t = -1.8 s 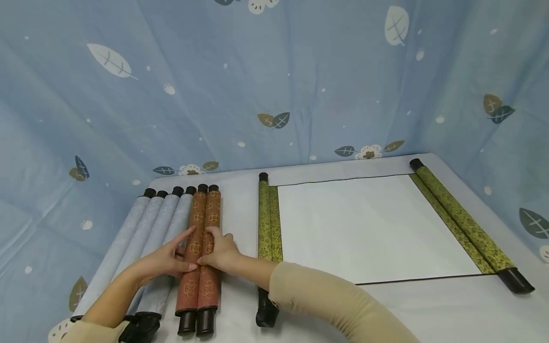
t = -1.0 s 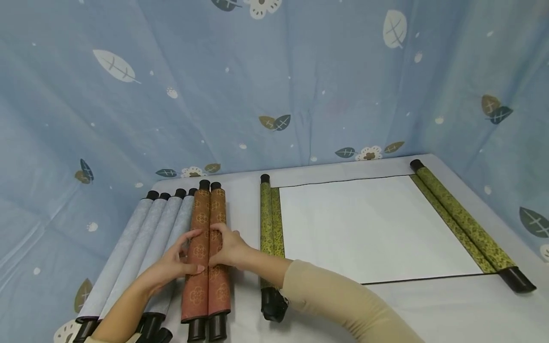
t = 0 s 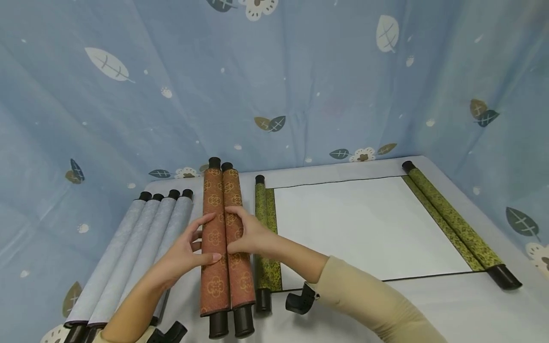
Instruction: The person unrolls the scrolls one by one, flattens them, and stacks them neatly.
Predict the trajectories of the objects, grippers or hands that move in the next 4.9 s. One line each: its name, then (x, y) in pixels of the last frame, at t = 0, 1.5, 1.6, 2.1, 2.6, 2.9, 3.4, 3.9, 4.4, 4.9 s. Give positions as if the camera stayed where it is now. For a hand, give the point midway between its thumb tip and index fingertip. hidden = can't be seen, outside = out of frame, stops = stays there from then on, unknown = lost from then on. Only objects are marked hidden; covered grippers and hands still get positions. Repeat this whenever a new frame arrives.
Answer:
red and gold patterned scroll: (226, 240) (298, 215) (302, 214) (314, 219) (316, 226) (323, 228) (334, 228) stops
left hand: (214, 235) (288, 209) (293, 208) (307, 214) (312, 220) (321, 222) (333, 223) (331, 228) (327, 226) (328, 233)
right hand: (223, 230) (300, 203) (305, 203) (318, 210) (320, 218) (327, 220) (338, 221) (333, 223) (338, 223) (339, 226)

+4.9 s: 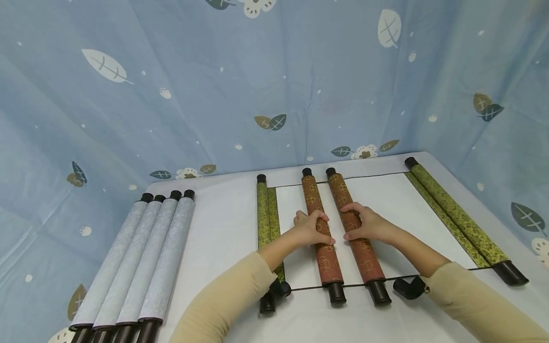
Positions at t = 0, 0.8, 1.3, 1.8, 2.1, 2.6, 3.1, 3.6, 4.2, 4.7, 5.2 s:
left hand: (331, 232) (320, 231) (316, 233) (301, 234) (302, 232) (304, 231) (296, 235) (287, 238) (287, 237) (288, 235) (287, 231)
right hand: (342, 225) (348, 224) (348, 227) (357, 224) (358, 223) (356, 224) (362, 226) (370, 223) (379, 225) (380, 225) (388, 219)

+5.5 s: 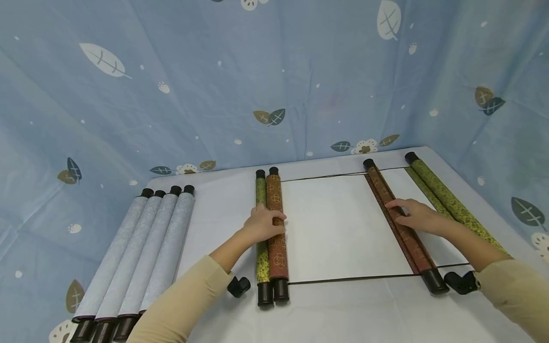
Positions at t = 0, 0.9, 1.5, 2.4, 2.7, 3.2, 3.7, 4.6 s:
red and gold patterned scroll: (338, 224) (341, 224) (356, 217) (369, 218) (368, 218) (365, 218) (361, 219) (359, 218)
left hand: (285, 226) (286, 221) (294, 215) (307, 211) (306, 215) (303, 221) (294, 221) (287, 223)
right hand: (390, 214) (398, 218) (418, 210) (434, 211) stops

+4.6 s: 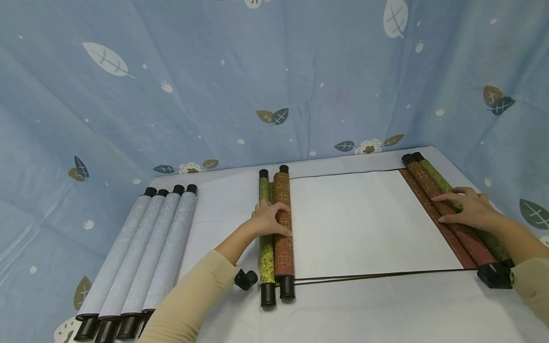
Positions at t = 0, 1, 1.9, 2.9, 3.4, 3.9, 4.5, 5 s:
red and gold patterned scroll: (363, 219) (356, 219) (347, 217) (341, 216) stops
left hand: (290, 223) (285, 225) (261, 218) (249, 219) (249, 220) (244, 215) (235, 215) (213, 215)
right hand: (439, 211) (439, 211) (438, 210) (438, 210) (438, 208) (434, 206) (392, 193) (359, 195)

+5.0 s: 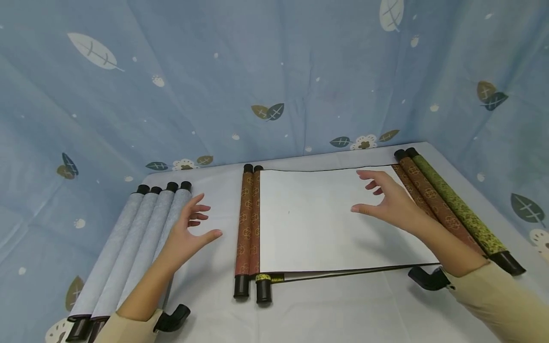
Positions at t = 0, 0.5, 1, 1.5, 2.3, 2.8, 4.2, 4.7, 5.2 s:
pale blue scroll: (158, 243) (158, 243) (158, 243) (158, 243) (158, 246) (174, 247) (192, 249) (206, 242) (233, 238)
left hand: (208, 212) (168, 218) (132, 223) (128, 237) (149, 247) (164, 244) (182, 249) (197, 241) (224, 232)
right hand: (356, 192) (304, 185) (247, 194) (197, 210) (153, 255) (172, 242) (186, 254) (203, 245) (231, 235)

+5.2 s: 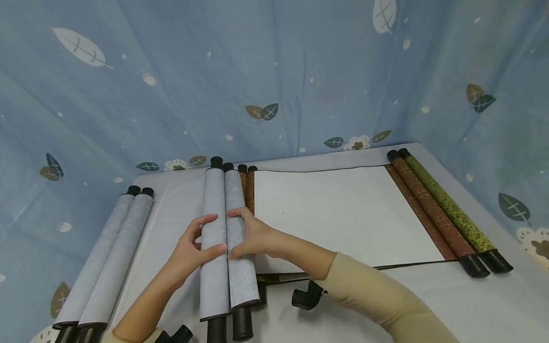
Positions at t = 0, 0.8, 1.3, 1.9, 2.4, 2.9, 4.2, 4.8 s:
pale blue scroll: (226, 239) (280, 226) (291, 228) (295, 229) (297, 228) (298, 228) (305, 229) (321, 219)
left hand: (217, 233) (274, 221) (290, 221) (295, 225) (289, 229) (279, 230) (285, 234) (299, 223)
right hand: (225, 237) (279, 225) (293, 225) (295, 225) (305, 222) (313, 224) (325, 229) (341, 220)

